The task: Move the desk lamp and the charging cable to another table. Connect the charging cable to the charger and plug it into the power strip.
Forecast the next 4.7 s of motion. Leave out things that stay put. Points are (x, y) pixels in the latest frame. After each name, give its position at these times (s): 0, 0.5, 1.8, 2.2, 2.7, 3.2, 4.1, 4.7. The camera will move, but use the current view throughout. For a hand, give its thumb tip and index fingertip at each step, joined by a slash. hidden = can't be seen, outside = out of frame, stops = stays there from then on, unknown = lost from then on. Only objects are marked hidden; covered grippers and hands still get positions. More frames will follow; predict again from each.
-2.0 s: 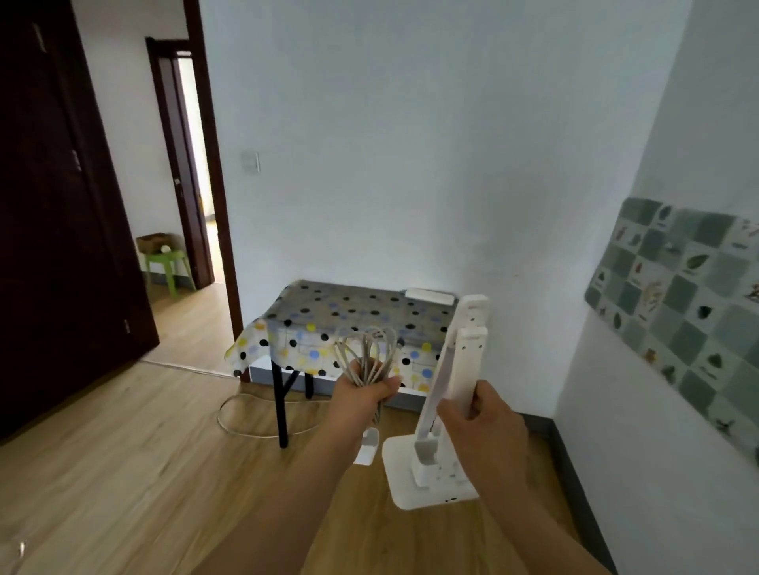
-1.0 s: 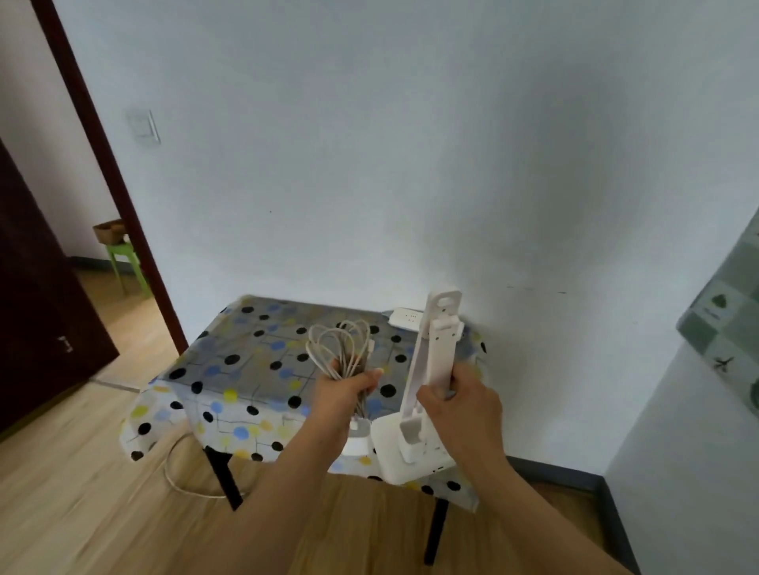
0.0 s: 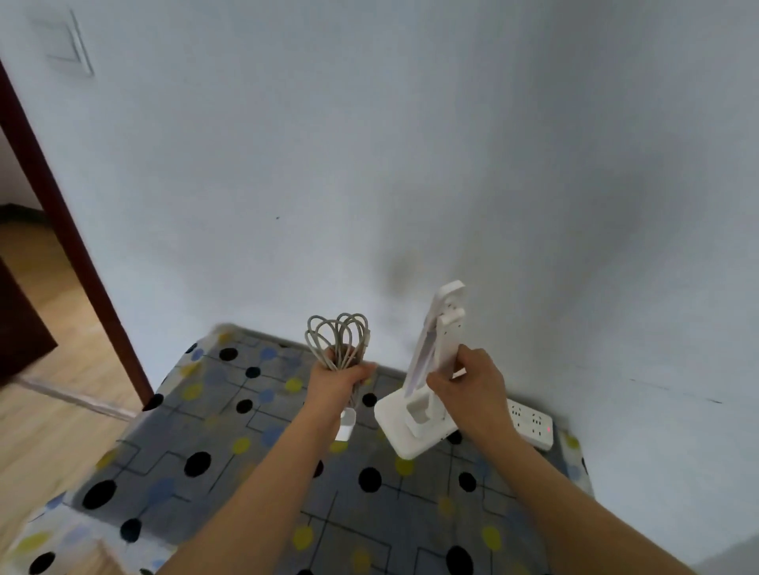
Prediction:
white folding desk lamp: (429, 373) (375, 354) (358, 349) stops
white charging cable with charger: (340, 356) (326, 330) (316, 339) (390, 343) (442, 355) (435, 410) (440, 408) (461, 391)
left hand: (372, 368)/(360, 359) (354, 342)/(342, 333) (344, 346)/(335, 336) (416, 356)/(407, 344) (461, 343)/(461, 346) (449, 393)/(445, 400) (420, 358)/(418, 398) (464, 416)/(466, 416)
right hand: (435, 372)/(447, 372) (382, 346)/(387, 339) (379, 341)/(380, 324) (425, 380)/(419, 376) (452, 418)/(451, 399) (465, 451)/(462, 437) (477, 431)/(482, 415) (513, 344)/(505, 351)

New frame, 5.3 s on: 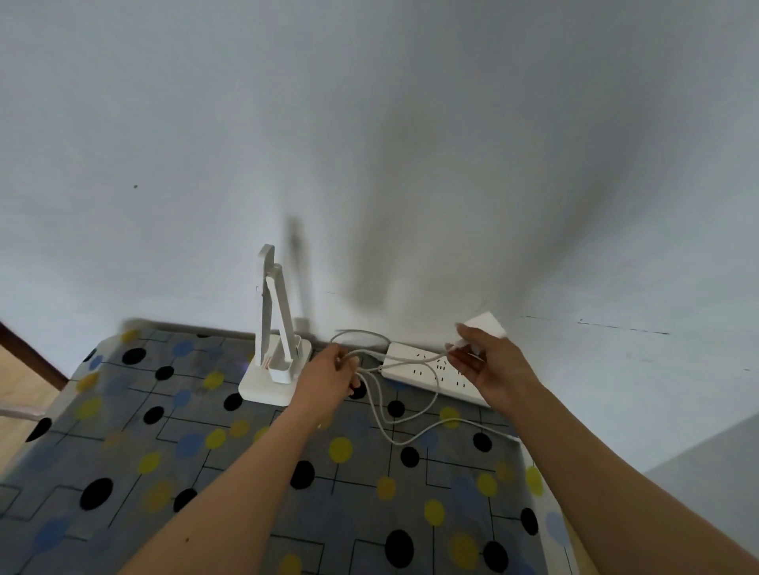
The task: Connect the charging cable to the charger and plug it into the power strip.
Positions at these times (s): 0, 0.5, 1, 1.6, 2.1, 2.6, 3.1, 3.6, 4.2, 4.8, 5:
white charging cable with charger: (401, 385) (397, 381) (409, 394) (366, 400) (395, 401) (418, 403) (398, 410) (432, 408) (458, 398) (463, 398) (466, 399)
left hand: (352, 358)/(355, 365) (371, 364)/(366, 349) (361, 396)/(372, 367) (317, 434)/(309, 437) (394, 364)/(411, 350) (404, 443)/(395, 405) (324, 433)/(322, 426) (454, 377)/(455, 355) (470, 370)/(473, 355) (487, 360)/(490, 348) (487, 366)/(485, 355)
right hand: (453, 330)/(459, 329) (427, 345)/(433, 340) (438, 357)/(450, 353) (407, 351)/(421, 340) (447, 317)/(452, 307) (495, 288)/(495, 289) (480, 331)/(492, 326) (486, 349)/(506, 339) (495, 359)/(497, 370) (492, 353)/(489, 360) (496, 356)/(488, 359)

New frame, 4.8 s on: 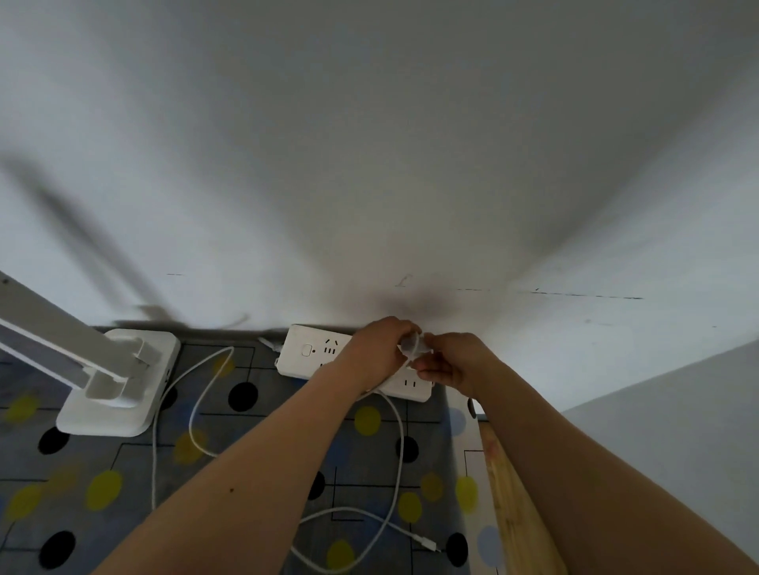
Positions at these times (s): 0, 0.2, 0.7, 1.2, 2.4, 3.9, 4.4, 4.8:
white charging cable with charger: (382, 401) (385, 401) (384, 402) (386, 403) (390, 407) (392, 409) (394, 408) (329, 435)
left hand: (414, 349)/(419, 329) (414, 354)/(414, 336) (418, 333)/(416, 330) (418, 345)/(416, 341) (423, 349)/(422, 344) (414, 349)/(408, 344) (409, 354)/(397, 353) (387, 317)/(374, 331)
right hand: (422, 337)/(418, 347) (426, 342)/(416, 344) (459, 341)/(447, 337) (427, 345)/(428, 344) (431, 352)/(431, 352) (427, 350)/(427, 349) (426, 359)/(430, 356) (433, 328)/(429, 331)

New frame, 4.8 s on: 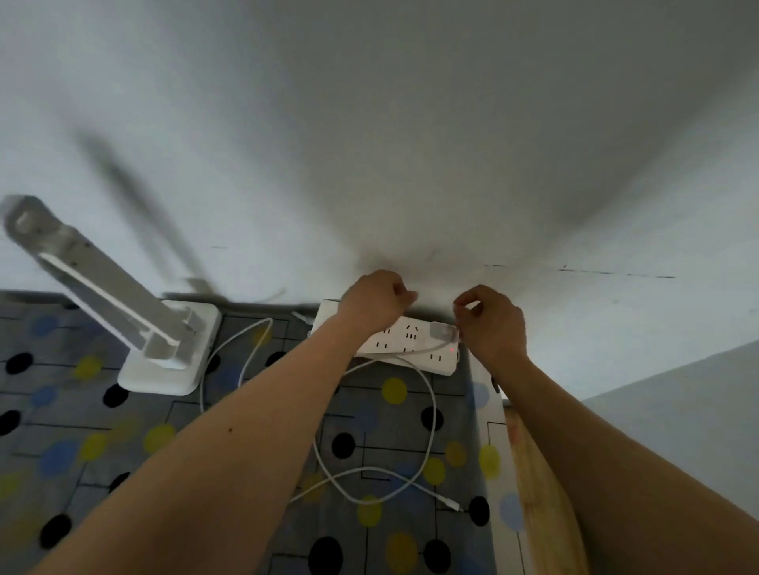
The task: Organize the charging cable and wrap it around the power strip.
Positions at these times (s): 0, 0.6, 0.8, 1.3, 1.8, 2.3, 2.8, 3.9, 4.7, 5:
white charging cable with charger: (374, 409) (374, 409) (337, 395) (346, 354) (354, 318) (330, 317) (295, 286) (340, 291) (367, 286) (385, 326)
left hand: (415, 291)/(402, 305) (291, 342)/(277, 356) (280, 403)/(264, 413) (244, 348)/(243, 370) (286, 428)/(283, 401) (243, 423)/(238, 416) (185, 340)/(185, 362) (143, 179)/(140, 248) (183, 260)/(191, 294) (244, 344)/(250, 336)
right hand: (459, 303)/(455, 306) (314, 368)/(309, 372) (323, 486)/(337, 474) (275, 398)/(274, 399) (272, 360)/(263, 355) (279, 339)/(288, 356) (253, 320)/(231, 295) (333, 287)/(344, 290) (366, 279)/(390, 281) (370, 272)/(360, 273)

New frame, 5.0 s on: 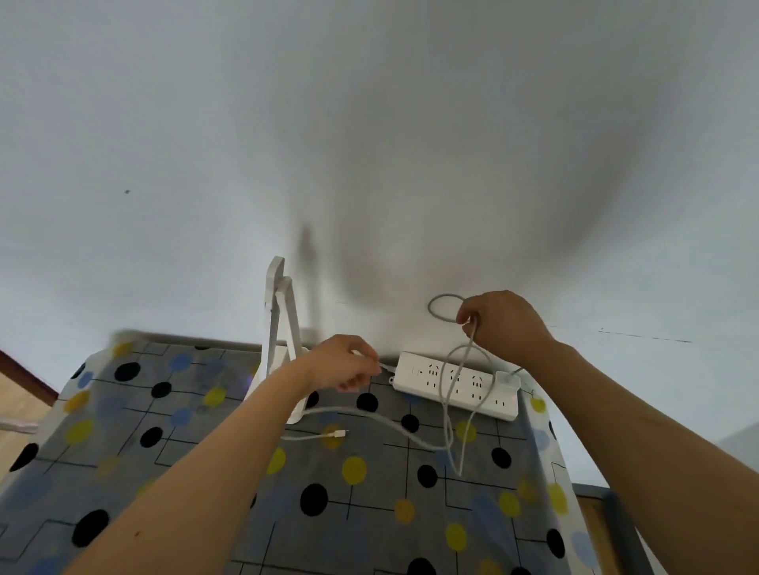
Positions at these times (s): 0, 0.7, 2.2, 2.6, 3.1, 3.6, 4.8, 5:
white charging cable with charger: (448, 379) (448, 402) (446, 461) (461, 436) (448, 414) (453, 398) (460, 375) (462, 377)
left hand: (380, 366)/(378, 363) (459, 367)/(455, 389) (448, 436)/(439, 435) (474, 417)/(474, 414) (457, 379)/(459, 377) (422, 364)/(422, 360) (443, 348)/(440, 341) (447, 341)/(447, 340)
right hand: (469, 319)/(458, 321) (492, 352)/(472, 329) (495, 442)/(508, 454) (476, 409)/(478, 412) (489, 408)/(498, 383) (518, 381)/(516, 385) (547, 362)/(545, 367) (530, 357)/(531, 362)

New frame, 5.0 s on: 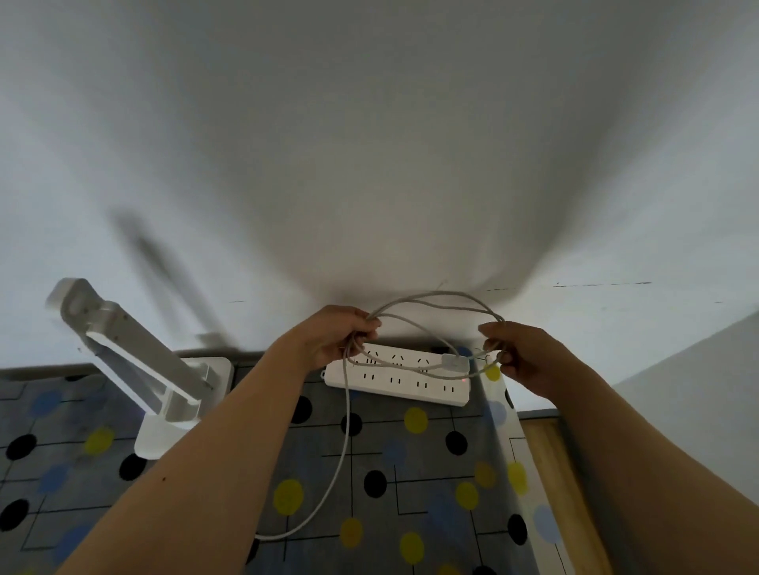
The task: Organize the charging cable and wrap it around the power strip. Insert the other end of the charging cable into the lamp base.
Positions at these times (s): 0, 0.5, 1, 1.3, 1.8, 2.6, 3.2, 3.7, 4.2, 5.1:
white folding desk lamp: (151, 370) (151, 370) (151, 370) (151, 370) (151, 370) (151, 370) (151, 370) (157, 373) (162, 364) (98, 402)
white charging cable with charger: (409, 353) (400, 370) (392, 372) (390, 371) (403, 373) (395, 375) (395, 375) (395, 375) (391, 388) (383, 382)
left hand: (379, 329)/(379, 328) (358, 345)/(341, 346) (359, 342)/(339, 352) (349, 344)/(332, 354) (358, 347)/(344, 362) (330, 359)/(323, 366) (195, 437)/(194, 440) (168, 429)/(167, 420) (203, 387)/(188, 369) (123, 348)/(145, 376)
right hand: (479, 332)/(480, 337) (477, 350)/(481, 357) (464, 352)/(472, 350) (461, 340)/(464, 348) (481, 382)/(466, 390) (435, 401)/(433, 418) (252, 468)/(253, 477) (219, 474)/(243, 445) (256, 438)/(253, 446) (238, 416)/(245, 420)

